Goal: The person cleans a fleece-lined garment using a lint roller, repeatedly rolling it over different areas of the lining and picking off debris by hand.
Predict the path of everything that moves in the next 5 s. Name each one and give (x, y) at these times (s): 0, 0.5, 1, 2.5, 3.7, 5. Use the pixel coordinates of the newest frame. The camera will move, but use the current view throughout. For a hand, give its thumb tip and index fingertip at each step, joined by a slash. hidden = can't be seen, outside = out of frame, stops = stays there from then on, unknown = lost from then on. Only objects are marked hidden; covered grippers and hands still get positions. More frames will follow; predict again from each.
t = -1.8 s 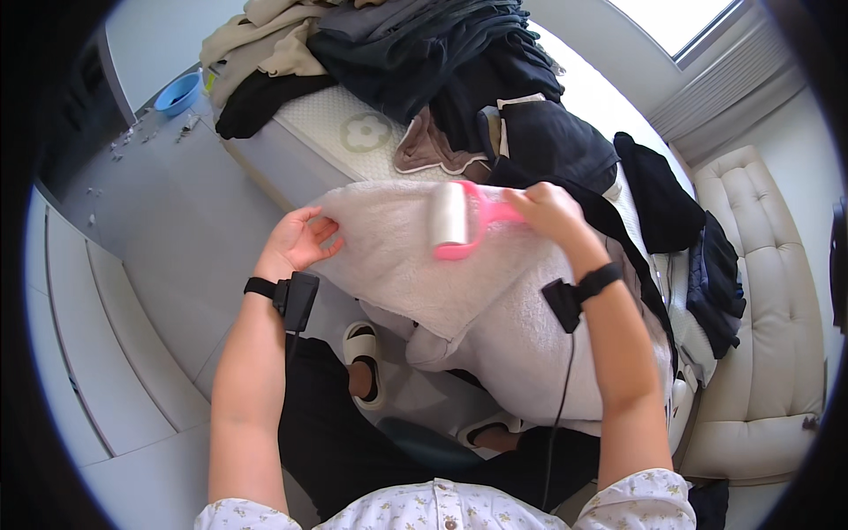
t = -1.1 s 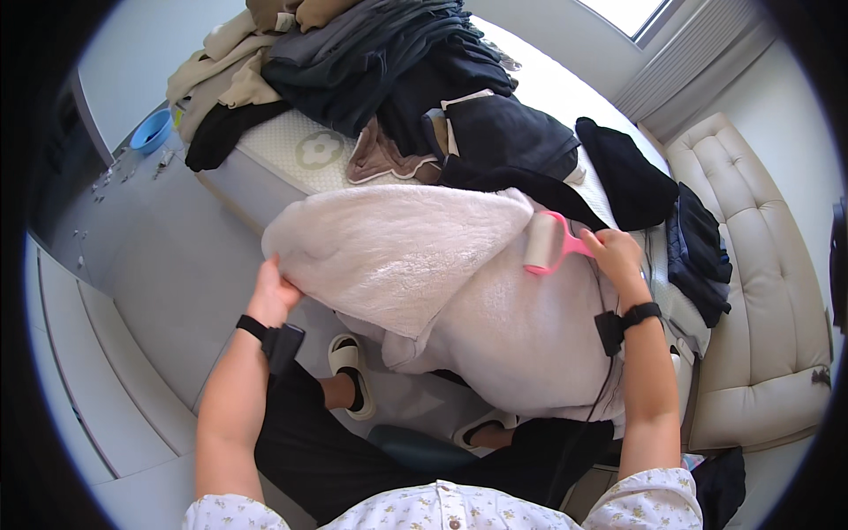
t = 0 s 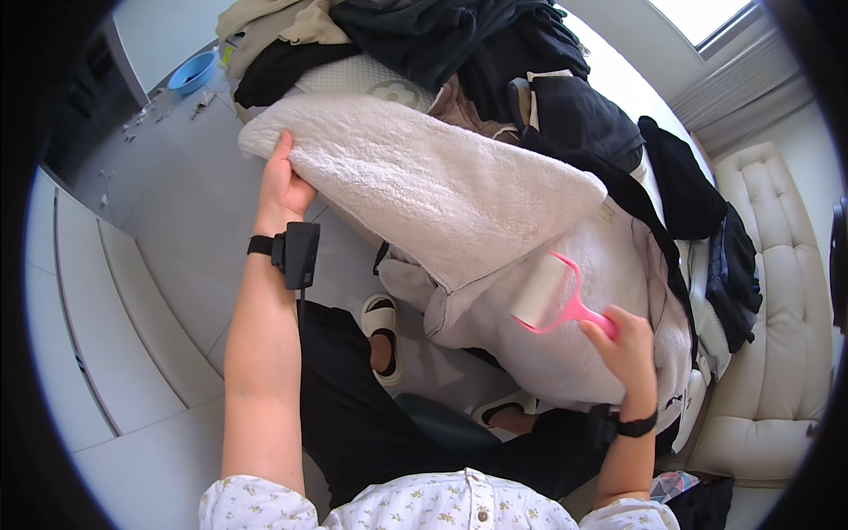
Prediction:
pink lint roller: (556, 298) (389, 237) (563, 284) (480, 268) (502, 279) (486, 296)
black garment with pale fleece lining: (497, 245) (512, 238) (497, 231) (540, 266) (542, 254) (535, 258)
left hand: (289, 123)/(309, 116) (299, 119)/(321, 115) (289, 118)/(311, 113) (379, 136)/(407, 141) (372, 133)/(404, 140) (369, 133)/(394, 140)
right hand: (591, 321)/(611, 329) (429, 277)/(455, 271) (587, 309)/(600, 313) (507, 315)/(504, 274) (537, 330)/(536, 287) (514, 344)/(516, 306)

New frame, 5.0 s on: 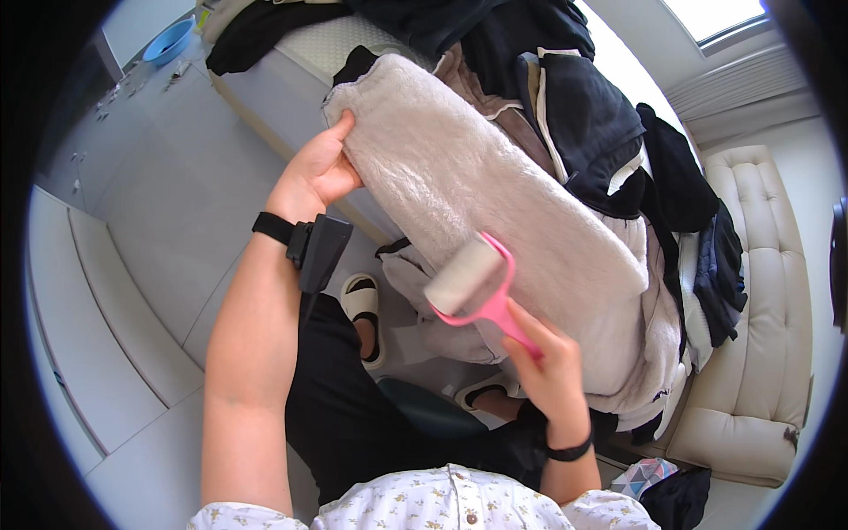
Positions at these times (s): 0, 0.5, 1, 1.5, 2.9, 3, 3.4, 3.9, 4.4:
pink lint roller: (480, 288) (419, 234) (447, 243) (574, 279) (611, 216) (616, 226) (579, 239) (600, 271) (624, 223)
black garment with pale fleece lining: (530, 245) (534, 252) (544, 252) (524, 239) (570, 274) (571, 282) (572, 307) (556, 255) (597, 289)
left hand: (350, 102)/(378, 110) (387, 139)/(413, 150) (394, 130)/(425, 149) (436, 188)/(431, 153) (494, 222)/(497, 168) (498, 222)/(498, 162) (510, 231)/(516, 175) (512, 225)/(516, 170) (535, 246)/(538, 185)
right hand: (509, 338)/(512, 300) (467, 295)/(472, 248) (496, 304)/(500, 258) (596, 340)/(612, 298) (603, 302)/(620, 265) (609, 311)/(626, 272) (590, 320)/(612, 278) (620, 338)/(630, 300) (632, 304)/(641, 271)

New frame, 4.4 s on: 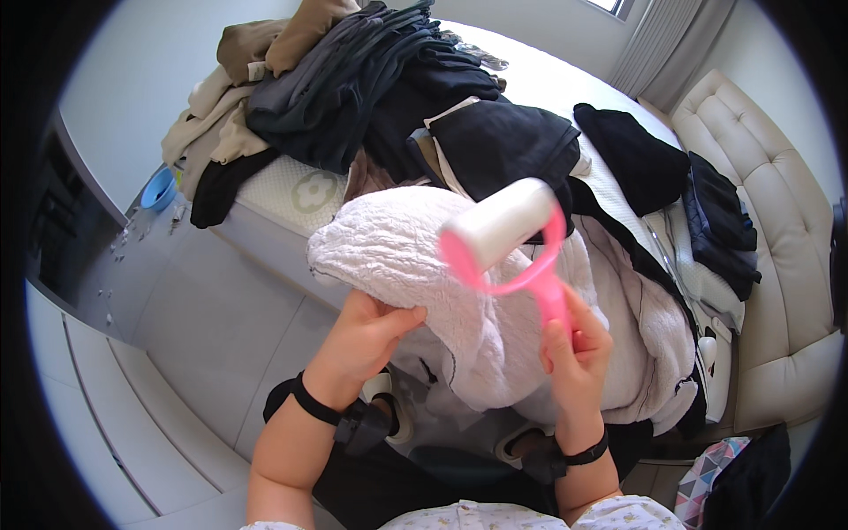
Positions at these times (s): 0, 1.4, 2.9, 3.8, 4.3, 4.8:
pink lint roller: (513, 248) (494, 211) (470, 214) (518, 255) (490, 266) (491, 289)
black garment with pale fleece lining: (506, 318) (496, 332) (489, 334) (511, 325) (499, 330) (554, 304)
left hand: (421, 304)/(419, 253) (448, 325)/(449, 269) (458, 324)/(458, 269) (446, 304)/(429, 245) (442, 299)/(430, 244) (444, 295)/(431, 244)
right hand: (551, 318)/(556, 282) (519, 315)/(536, 305) (516, 309)/(542, 297) (567, 311)/(544, 330) (561, 316)/(531, 337) (550, 333)/(536, 345)

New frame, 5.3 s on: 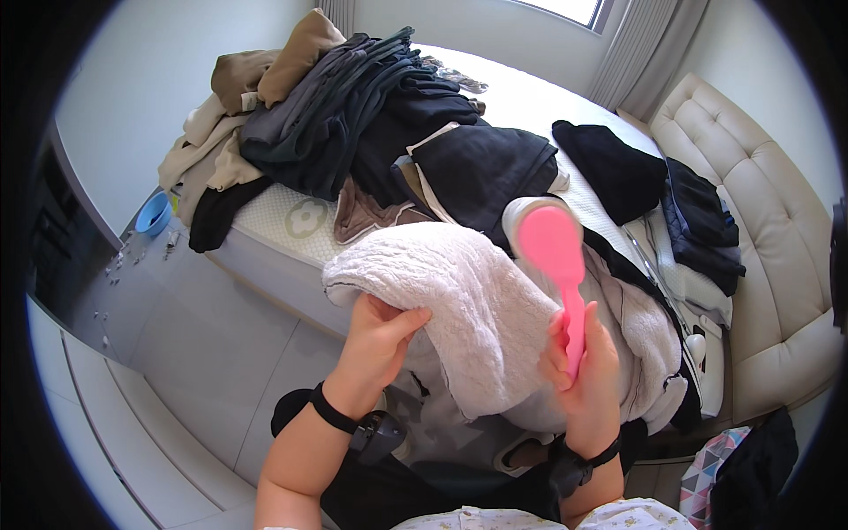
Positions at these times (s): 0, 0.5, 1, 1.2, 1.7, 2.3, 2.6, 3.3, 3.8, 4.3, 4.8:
pink lint roller: (550, 252) (519, 257) (458, 219) (448, 221) (433, 228) (434, 228) (429, 226) (444, 224) (443, 228) stops
black garment with pale fleece lining: (504, 318) (507, 325) (479, 357) (477, 360) (465, 345) (465, 358) stops
left hand: (427, 307)/(417, 260) (435, 309)/(422, 260) (456, 323)/(441, 268) (454, 324)/(439, 269) (453, 323)/(439, 271) (455, 324)/(442, 271) stops
right hand: (589, 303)/(551, 330) (561, 315)/(550, 322) (485, 315)/(496, 298) (480, 308)/(496, 299) (481, 321)/(495, 311) (484, 316)/(497, 304) (482, 318)/(494, 305) (484, 316)/(499, 306) (486, 322)/(498, 309) stops

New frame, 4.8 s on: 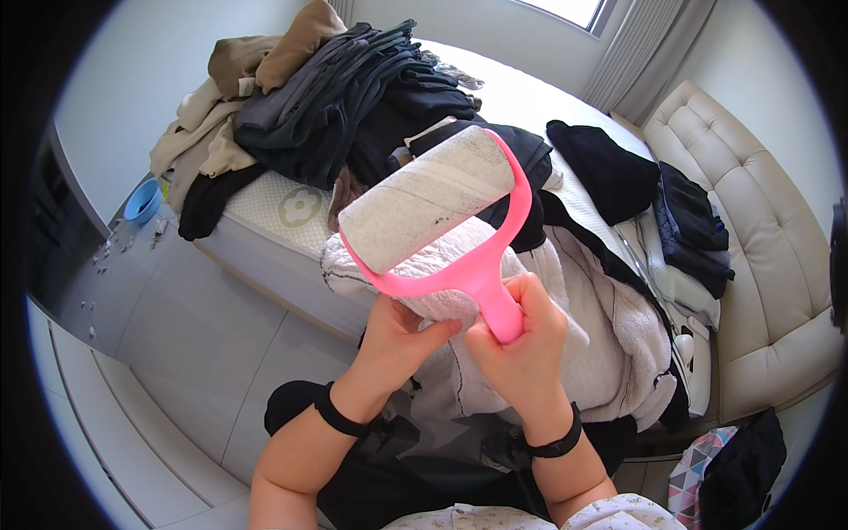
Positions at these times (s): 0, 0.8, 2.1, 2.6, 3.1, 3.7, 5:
pink lint roller: (443, 225) (453, 228) (444, 232) (454, 236) (474, 233) (456, 285) (520, 305)
black garment with pale fleece lining: (462, 351) (469, 329) (466, 352) (469, 345) (477, 333) (522, 301) (496, 337)
left hand: (458, 320)/(446, 265) (456, 319)/(445, 263) (459, 323)/(444, 263) (457, 329)/(449, 272) (452, 319)/(444, 265) (409, 292)/(411, 251) (509, 399)/(527, 372)
right hand: (485, 317)/(500, 304) (493, 321)/(507, 307) (487, 317)/(504, 305) (490, 322)/(504, 311) (503, 319)/(515, 308) (502, 338)/(496, 325) (561, 324)/(556, 300)

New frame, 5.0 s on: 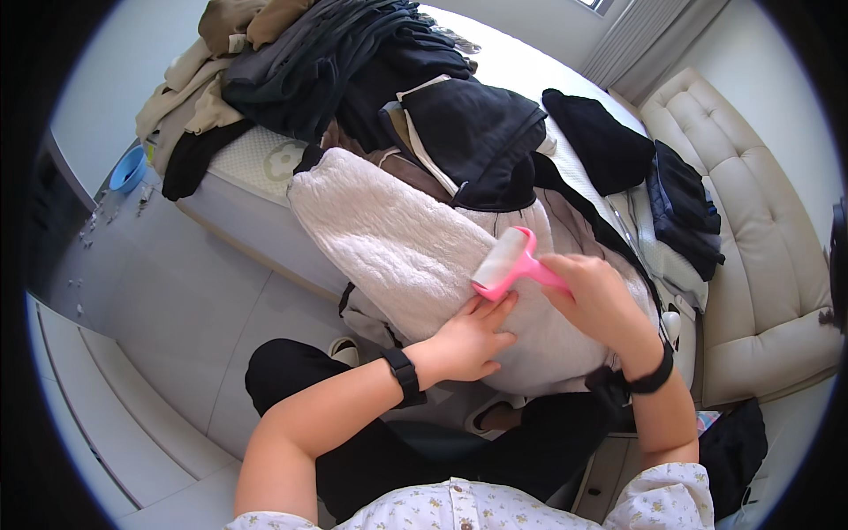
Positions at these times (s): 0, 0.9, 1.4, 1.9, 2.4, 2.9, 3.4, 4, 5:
pink lint roller: (510, 265) (331, 129) (374, 287) (330, 222) (319, 101) (367, 253) (297, 183) (412, 243) (387, 244)
black garment with pale fleece lining: (484, 298) (442, 279) (433, 251) (446, 304) (449, 278) (461, 291) (455, 278) (473, 278) (459, 297)
left hand: (496, 363)/(514, 336) (478, 355)/(507, 342) (490, 349)/(513, 318) (472, 341)/(496, 324) (461, 346)/(505, 322) (461, 349)/(505, 325) (460, 350)/(509, 322) (467, 358)/(508, 325) (344, 247)/(361, 244)
right hand: (552, 286)/(548, 262) (360, 129)/(362, 132) (427, 307)/(404, 272) (365, 238)/(351, 209) (350, 110)/(355, 100) (417, 258)/(383, 239) (343, 198)/(332, 166) (469, 239)/(438, 220) (437, 271)/(434, 241)

